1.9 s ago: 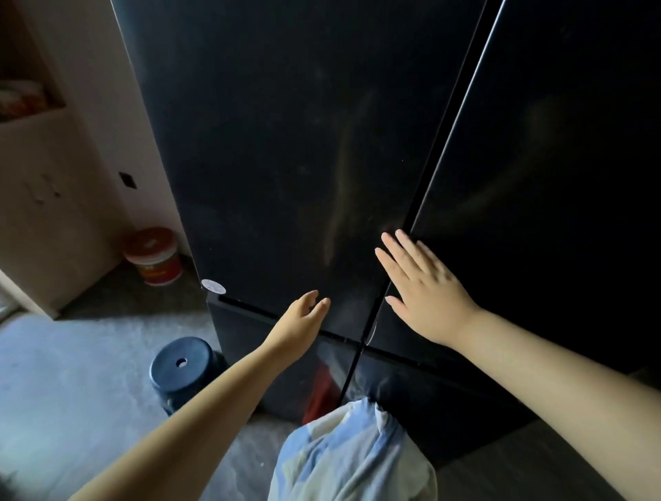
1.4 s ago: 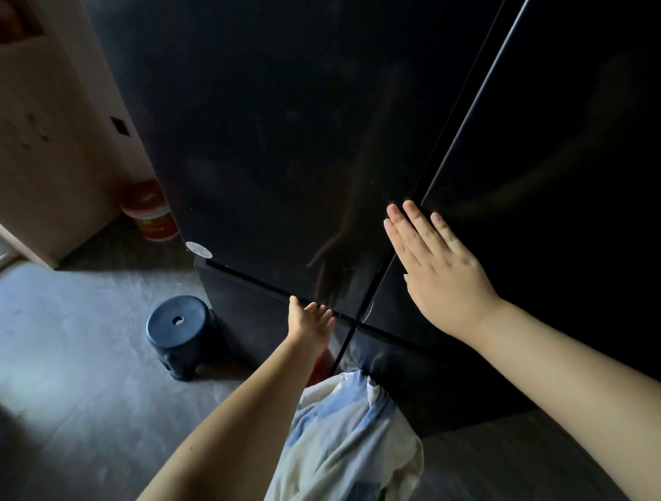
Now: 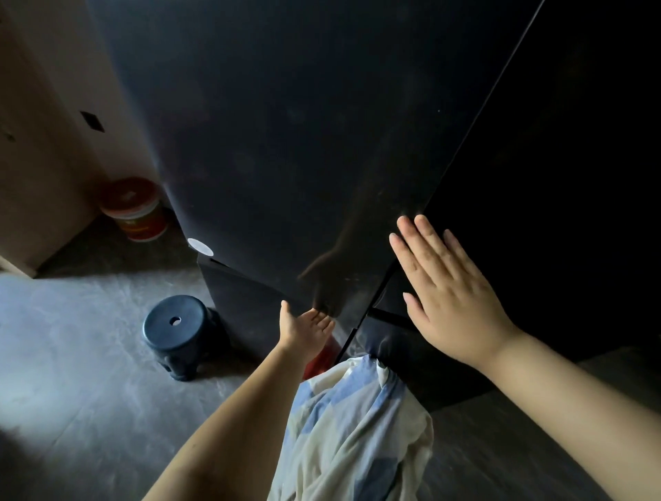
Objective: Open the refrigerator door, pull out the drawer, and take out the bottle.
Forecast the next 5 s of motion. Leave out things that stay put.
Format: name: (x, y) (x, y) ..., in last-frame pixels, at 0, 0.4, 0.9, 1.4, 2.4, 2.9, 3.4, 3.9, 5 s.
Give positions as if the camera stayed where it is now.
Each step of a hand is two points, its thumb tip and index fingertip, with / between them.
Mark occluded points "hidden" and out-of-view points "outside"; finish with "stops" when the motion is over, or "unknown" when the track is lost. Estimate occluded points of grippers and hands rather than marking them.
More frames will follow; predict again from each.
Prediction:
black refrigerator door: (294, 114) (287, 101) outside outside outside outside outside outside (50, 86)
left hand: (291, 299)/(322, 314) (298, 298)/(319, 315) (440, 184)/(479, 146) (392, 229)/(419, 185) (136, 438)/(161, 374) (128, 434)/(102, 379) (53, 411)/outside outside (149, 297)/(149, 243)
right hand: (410, 283)/(403, 227) (382, 285)/(416, 227) (376, 287)/(419, 223) (388, 300)/(415, 247) (229, 410)/(198, 359) (180, 386)/(140, 344) (123, 354)/(75, 304) (95, 340)/(40, 296) (171, 272)/(169, 238)

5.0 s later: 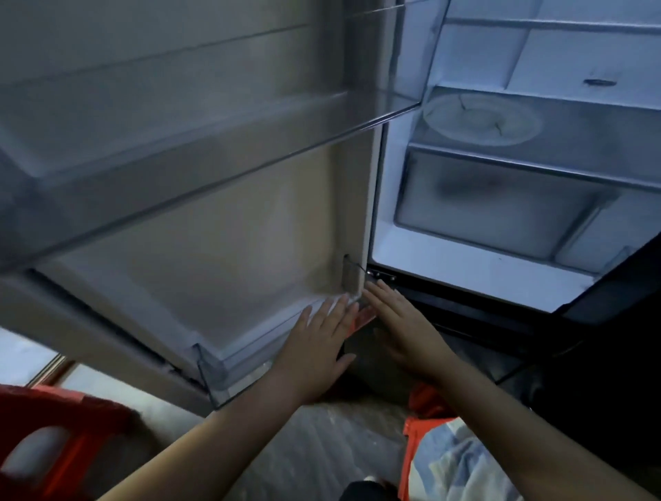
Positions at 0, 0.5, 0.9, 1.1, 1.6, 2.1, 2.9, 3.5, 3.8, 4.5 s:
white refrigerator drawer with clear handle: (491, 207) (491, 207) (491, 207) (491, 207) (488, 204) (490, 211) (491, 226) (492, 236) (490, 238) (486, 239)
left hand: (356, 349)/(354, 298) (472, 247)/(456, 213) (435, 173)/(455, 190) (426, 174)/(452, 187) (427, 178)/(460, 174) (424, 190)/(464, 187) (418, 215)/(453, 224) (417, 229)/(454, 236) (415, 233)/(448, 236) (486, 212)/(478, 210)
right hand: (375, 325)/(365, 290) (509, 254)/(522, 229) (568, 193)/(542, 201) (584, 189)/(541, 201) (580, 200)/(539, 193) (587, 221)/(545, 213) (595, 260)/(548, 252) (604, 266)/(548, 262) (610, 273)/(547, 263) (552, 227)/(541, 230)

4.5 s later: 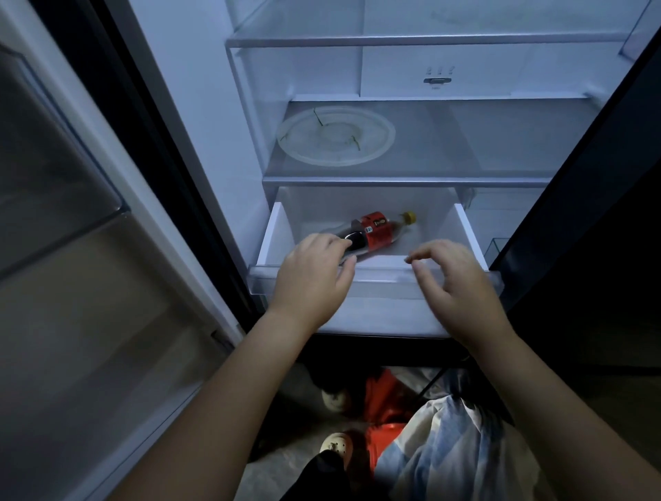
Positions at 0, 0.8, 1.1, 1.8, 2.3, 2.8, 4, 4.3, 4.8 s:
cola bottle with red label: (369, 234) (357, 231) (359, 234) (365, 248) (368, 233) (388, 222) (380, 257) (361, 279) (258, 353)
yellow bottle cap: (409, 218) (402, 208) (404, 212) hidden hidden hidden hidden hidden (328, 242)
left hand: (350, 256)/(347, 248) (342, 254)/(339, 255) (342, 254)/(340, 253) (342, 255)/(340, 257) (340, 253)/(339, 249) (353, 253)/(336, 201) (332, 283)/(342, 228) (335, 314)/(320, 258) (279, 412)/(213, 346)
right hand: (416, 261)/(408, 263) (354, 239)/(350, 216) (356, 244)/(352, 207) (371, 269)/(369, 236) (379, 253)/(376, 215) (406, 247)/(397, 198) (411, 294)/(420, 218) (411, 303)/(420, 234) (303, 355)/(331, 233)

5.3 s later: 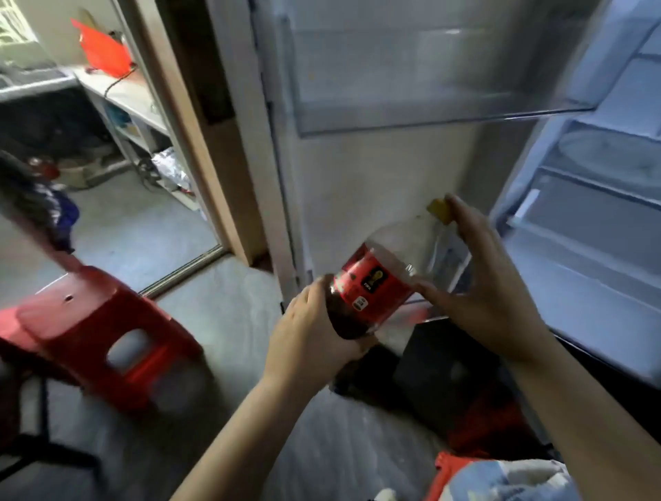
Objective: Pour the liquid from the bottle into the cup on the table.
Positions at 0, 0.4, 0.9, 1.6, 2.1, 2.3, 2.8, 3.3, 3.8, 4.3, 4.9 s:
cola bottle with red label: (374, 282) (60, 420) outside outside hidden hidden hidden hidden hidden hidden hidden
yellow bottle cap: (441, 211) (110, 300) outside outside hidden hidden hidden hidden hidden hidden hidden
left hand: (377, 338)/(340, 277) (110, 480)/(40, 419) outside outside unknown
right hand: (408, 279)/(444, 198) (72, 429)/(105, 290) outside outside unknown

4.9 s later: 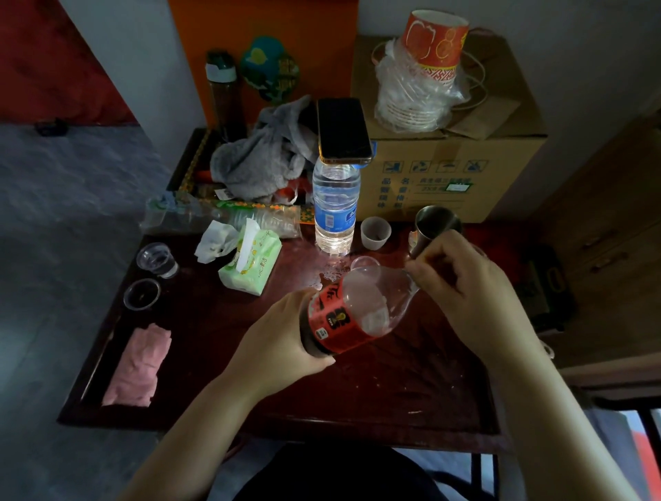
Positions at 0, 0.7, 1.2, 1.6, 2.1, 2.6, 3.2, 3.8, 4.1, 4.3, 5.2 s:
cola bottle with red label: (348, 312) (339, 304) (335, 302) (333, 301) (330, 303) (329, 303) (319, 295) (319, 295) (317, 292) stops
yellow bottle cap: (416, 275) (411, 265) (404, 265) (403, 260) (398, 262) (399, 265) (428, 271) (432, 289) (433, 292) (433, 293) (438, 300)
left hand: (338, 361)/(331, 301) (327, 354)/(317, 295) (323, 348)/(312, 293) (322, 348)/(311, 291) (319, 350)/(309, 294) (320, 351)/(311, 296) (309, 339)/(297, 294) (308, 338)/(292, 300) (307, 335)/(290, 297) (304, 333)/(287, 292) (305, 330)/(284, 288)
right hand: (411, 266)/(421, 264) (406, 269)/(406, 260) (402, 256)/(404, 249) (406, 253)/(405, 222) (397, 264)/(396, 226) (398, 274)/(387, 251) (420, 284)/(417, 259) (425, 302)/(422, 278) (424, 304)/(423, 282) (425, 305)/(423, 282) (429, 312)/(427, 289)

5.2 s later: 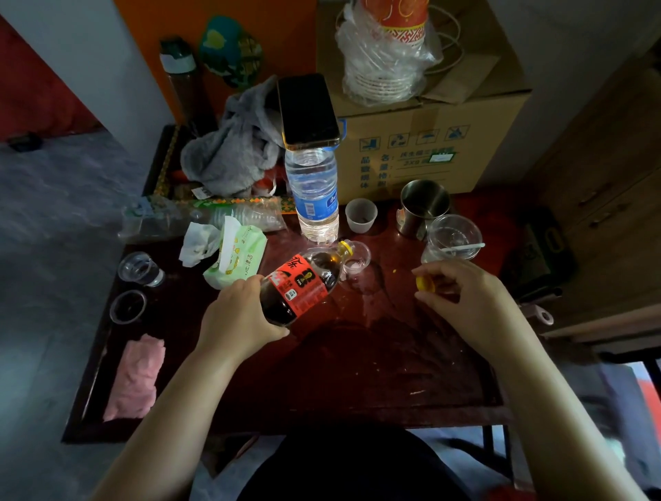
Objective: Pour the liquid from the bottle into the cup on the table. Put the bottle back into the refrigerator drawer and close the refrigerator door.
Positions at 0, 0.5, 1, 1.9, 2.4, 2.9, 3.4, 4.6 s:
cola bottle with red label: (299, 285) (300, 283) (301, 281) (291, 292) (288, 298) (255, 317) (254, 405) hidden
yellow bottle cap: (423, 283) (427, 283) (429, 281) (415, 287) (380, 263) (291, 259) (284, 350) hidden
left hand: (292, 327)/(268, 286) (293, 324)/(267, 284) (295, 324)/(269, 285) (287, 339)/(263, 296) (291, 348)/(267, 297) (260, 374)/(227, 311) (276, 460)/(211, 407) unknown
right hand: (415, 296)/(411, 273) (419, 296)/(415, 273) (420, 294)/(416, 271) (407, 301)/(401, 278) (372, 276)/(367, 253) (289, 272)/(281, 240) (291, 351)/(258, 337) unknown

